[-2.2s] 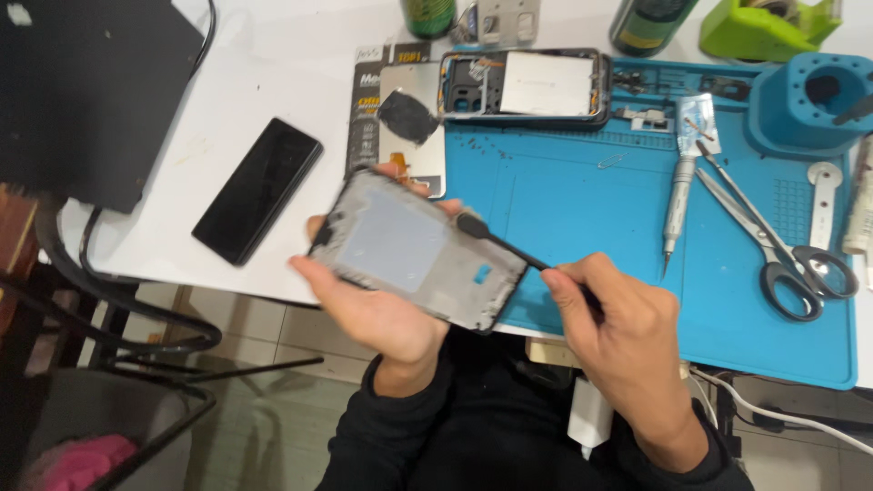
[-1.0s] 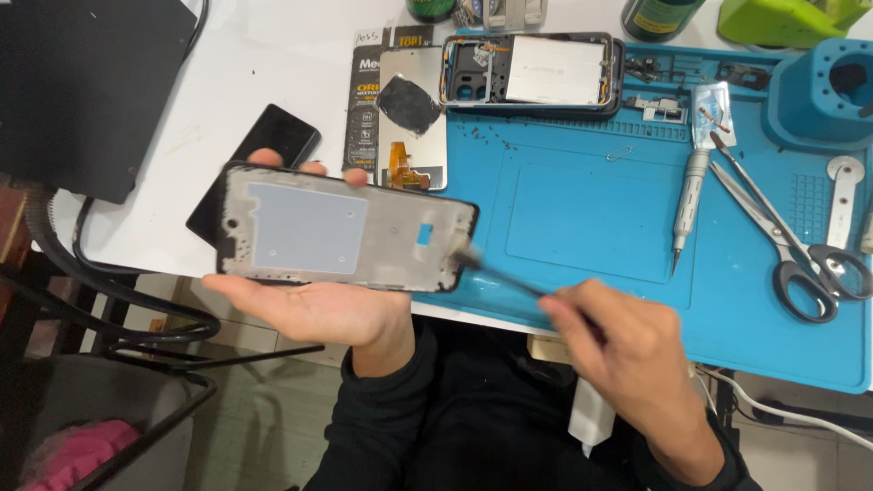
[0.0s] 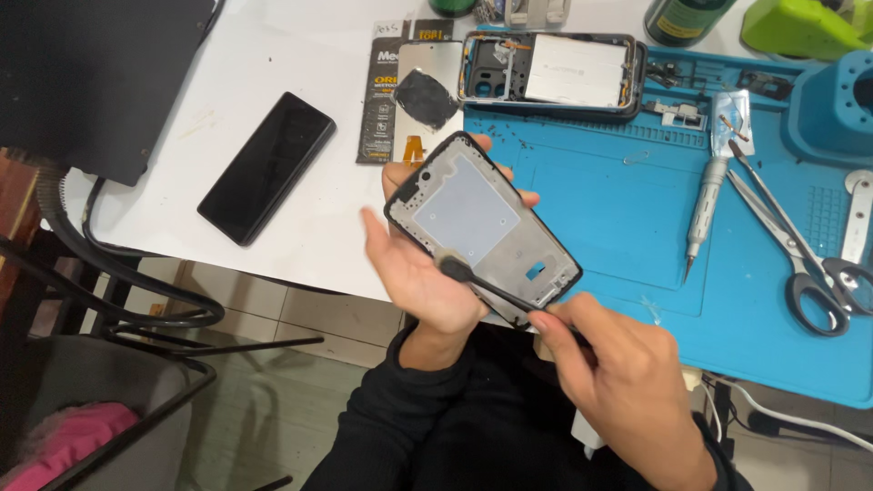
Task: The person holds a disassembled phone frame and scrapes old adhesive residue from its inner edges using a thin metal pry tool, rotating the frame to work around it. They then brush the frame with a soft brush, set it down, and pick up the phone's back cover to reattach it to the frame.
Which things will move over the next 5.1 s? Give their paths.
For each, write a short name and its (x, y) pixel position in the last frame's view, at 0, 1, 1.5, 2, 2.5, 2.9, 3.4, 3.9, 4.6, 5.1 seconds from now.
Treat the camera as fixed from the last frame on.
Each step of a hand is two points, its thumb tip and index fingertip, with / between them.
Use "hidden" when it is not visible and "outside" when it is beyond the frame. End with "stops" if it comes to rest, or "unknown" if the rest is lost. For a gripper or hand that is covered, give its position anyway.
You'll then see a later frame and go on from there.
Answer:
phone chassis with silver plate and circuit board: (483, 230) (486, 242) (486, 242) (480, 230) (469, 231) (413, 215) (398, 214) (405, 220) (433, 219) (486, 233)
black toothbrush-style brush: (522, 306) (521, 252) (514, 240) (496, 277) (516, 299) (547, 326) (585, 288) (611, 276) (581, 260) (585, 229)
left hand: (363, 212)/(437, 167) (386, 210)/(453, 210) (389, 206)/(465, 170) (385, 198)/(452, 177) (367, 191)/(435, 182) (296, 207)/(344, 156) (263, 215)/(334, 129) (271, 219)/(338, 137) (307, 229)/(358, 157) (364, 220)/(434, 198)
right hand: (530, 315)/(554, 322) (545, 255)/(568, 262) (530, 253)/(551, 261) (509, 290)/(534, 296) (526, 305)/(547, 314) (558, 331)/(581, 336) (590, 297)/(608, 299) (616, 282)/(636, 283) (588, 267)/(614, 275) (591, 243)/(619, 251)

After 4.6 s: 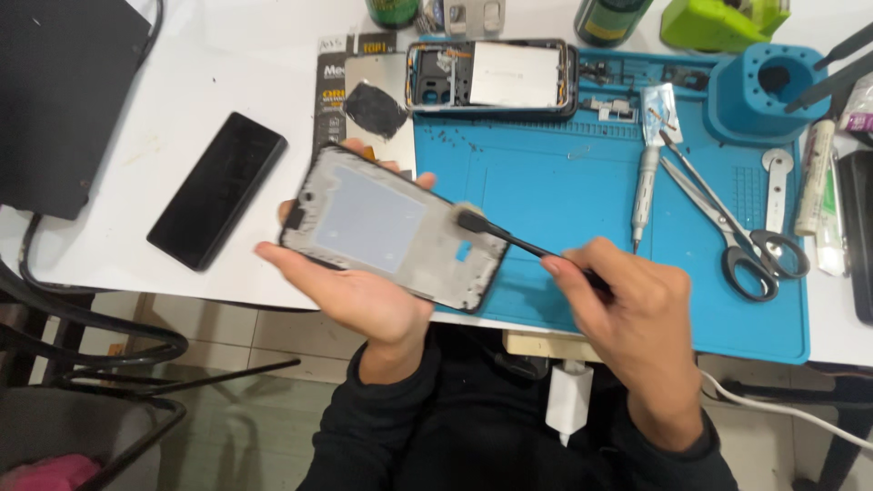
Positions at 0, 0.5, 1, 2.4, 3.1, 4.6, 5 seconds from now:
phone chassis with silver plate and circuit board: (394, 226) (446, 235) (441, 239) (442, 244) (461, 252) (478, 256) (410, 233)
black toothbrush-style brush: (540, 254) (539, 223) (535, 231) (563, 271) (534, 286) (519, 297) (519, 320)
left hand: (266, 247)/(312, 171) (323, 233)/(392, 205) (323, 241)/(391, 217) (321, 233)/(400, 195) (307, 246)/(439, 210) (378, 227)/(454, 219) (283, 256)/(358, 192)
right hand: (548, 259)/(572, 265) (546, 236)/(573, 241) (543, 242)/(569, 246) (584, 278)/(595, 273) (543, 296)/(556, 284) (524, 305)/(532, 289) (522, 323)/(530, 317)

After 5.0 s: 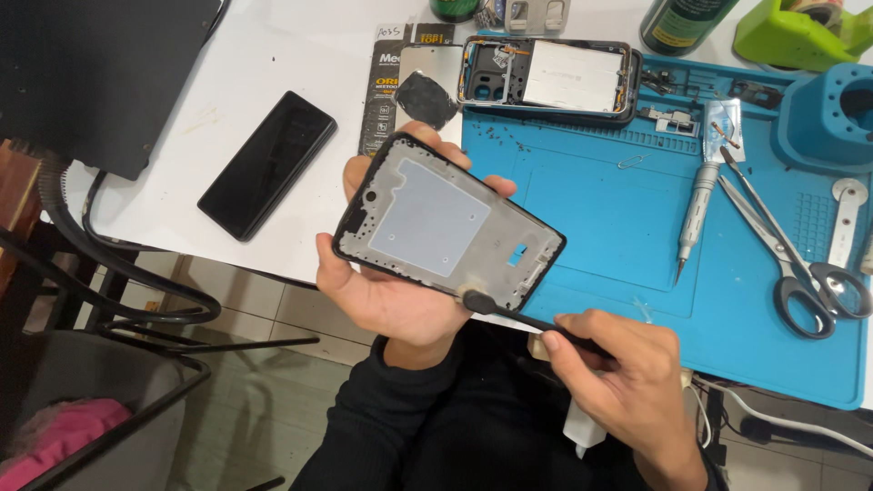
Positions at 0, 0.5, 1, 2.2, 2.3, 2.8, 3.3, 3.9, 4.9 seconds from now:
phone chassis with silver plate and circuit board: (449, 226) (454, 235) (406, 217) (444, 216) (472, 221) (498, 239) (470, 220) (353, 205) (389, 240)
black toothbrush-style brush: (546, 327) (526, 329) (592, 314) (554, 317) (544, 309) (534, 238) (555, 220) (539, 313) (588, 330)
left hand: (324, 236)/(402, 181) (321, 252)/(398, 207) (259, 224)/(331, 151) (316, 213)/(370, 147) (354, 203)/(403, 157) (387, 219)/(467, 144) (349, 209)/(422, 133) (215, 253)/(228, 148) (280, 237)/(318, 170)
right hand: (549, 331)/(558, 326) (524, 342)/(545, 326) (593, 319)/(618, 319) (558, 325)/(579, 325) (544, 319)/(567, 317) (534, 249)/(569, 260) (558, 233)/(591, 254) (550, 328)/(573, 331) (605, 385)/(593, 323)

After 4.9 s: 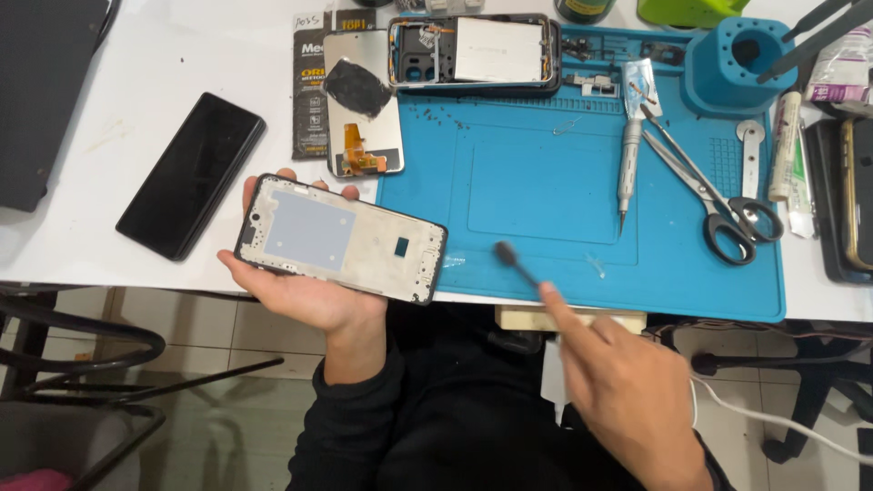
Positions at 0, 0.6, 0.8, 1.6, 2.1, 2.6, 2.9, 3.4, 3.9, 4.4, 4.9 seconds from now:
phone chassis with silver plate and circuit board: (341, 240) (340, 231) (321, 225) (310, 230) (331, 232) (318, 237) (349, 256) (370, 267) (360, 260) (349, 255) (361, 252)
black toothbrush-style brush: (548, 296) (573, 219) (485, 277) (541, 260) (483, 276) (588, 263) (609, 296) (609, 224) (494, 250) (493, 188) (552, 237)
left hand: (221, 253)/(252, 176) (239, 218)/(273, 156) (230, 195)/(260, 146) (219, 199)/(239, 147) (234, 197)/(270, 146) (222, 200)/(257, 148) (252, 217)/(300, 163) (277, 224)/(328, 175) (271, 208)/(319, 166) (262, 207)/(309, 160) (270, 203)/(318, 158)
right hand: (571, 345)/(551, 289) (577, 261)/(560, 210) (516, 295)/(487, 246) (560, 294)/(540, 245) (513, 298)/(479, 265) (605, 286)/(587, 273) (633, 315)/(601, 281) (617, 249)/(605, 214) (513, 253)/(489, 219) (502, 217)/(481, 186) (550, 257)/(537, 223)

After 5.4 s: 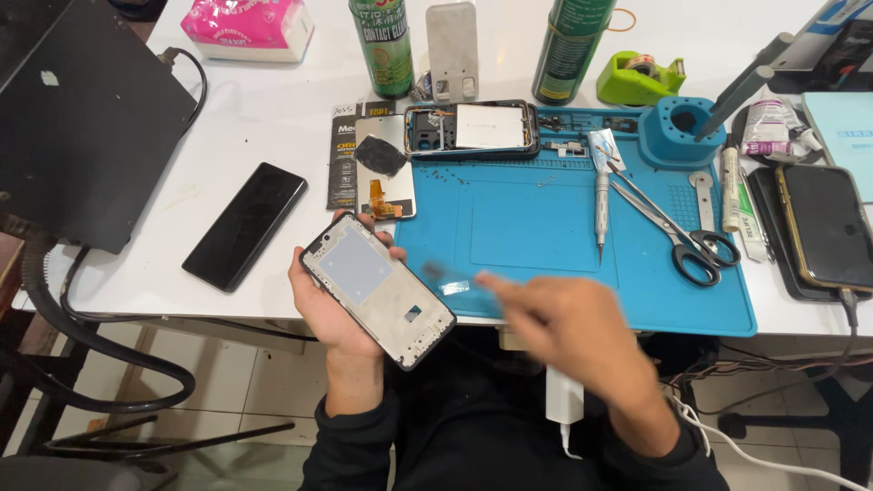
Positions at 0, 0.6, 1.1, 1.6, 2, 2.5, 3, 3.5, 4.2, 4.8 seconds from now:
phone chassis with silver plate and circuit board: (378, 291) (373, 289) (376, 288) (380, 285) (386, 280) (432, 241) (477, 234) (462, 231) (455, 230) (433, 210)
black toothbrush-style brush: (488, 285) (513, 232) (500, 236) (530, 222) (547, 212) stops
left hand: (303, 250)/(342, 211) (297, 248)/(339, 209) (300, 247)/(340, 210) (293, 249)/(347, 205) (296, 243)/(350, 201) (341, 203)/(389, 178) (407, 211)/(420, 196) (406, 209)/(412, 187) (408, 212)/(409, 189) (399, 217)/(398, 191)
right hand: (504, 308)/(479, 280) (515, 264)/(499, 233) (504, 267)/(486, 235) (534, 230)/(544, 228) (550, 224)/(557, 213) (499, 273)/(501, 216) (513, 238)/(501, 237) (533, 179)/(542, 164) (504, 146)/(530, 128) (443, 148)/(435, 99)

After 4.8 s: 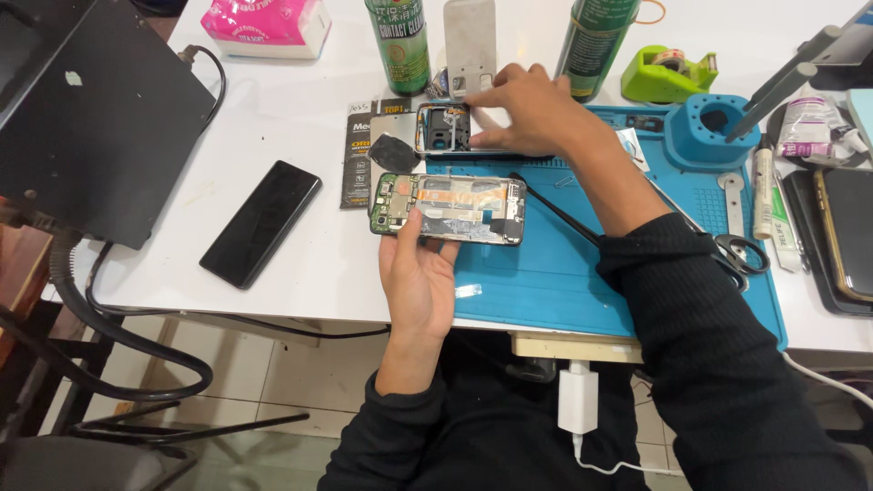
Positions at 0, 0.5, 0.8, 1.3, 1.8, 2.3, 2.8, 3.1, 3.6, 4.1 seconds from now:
phone chassis with silver plate and circuit board: (447, 209) (444, 210) (445, 210) (440, 207) (420, 199) (414, 201) (414, 201) (411, 195) (428, 197) (434, 197)
white phone battery: (491, 121) (491, 121) (493, 115) (503, 78) (480, 89) (419, 174) (414, 196) (422, 194) (439, 195) (444, 197)
phone rear housing with metal rim: (471, 128) (478, 126) (481, 127) (505, 132) stops
left hand: (412, 216)/(412, 189) (408, 216)/(409, 186) (407, 216)/(408, 185) (405, 217)/(400, 184) (396, 214)/(397, 181) (371, 219)/(387, 179) (391, 214)/(398, 188) (397, 219)/(394, 191) (408, 217)/(415, 193) (415, 215)/(426, 196)
right hand: (459, 146)/(452, 95) (463, 140)/(464, 83) (458, 137)/(468, 82) (470, 88)/(471, 58) (485, 67)/(469, 32) (442, 179)/(439, 159) (450, 220)/(443, 208) (458, 220)/(434, 144) (433, 171)/(432, 136) (444, 169)/(450, 160)

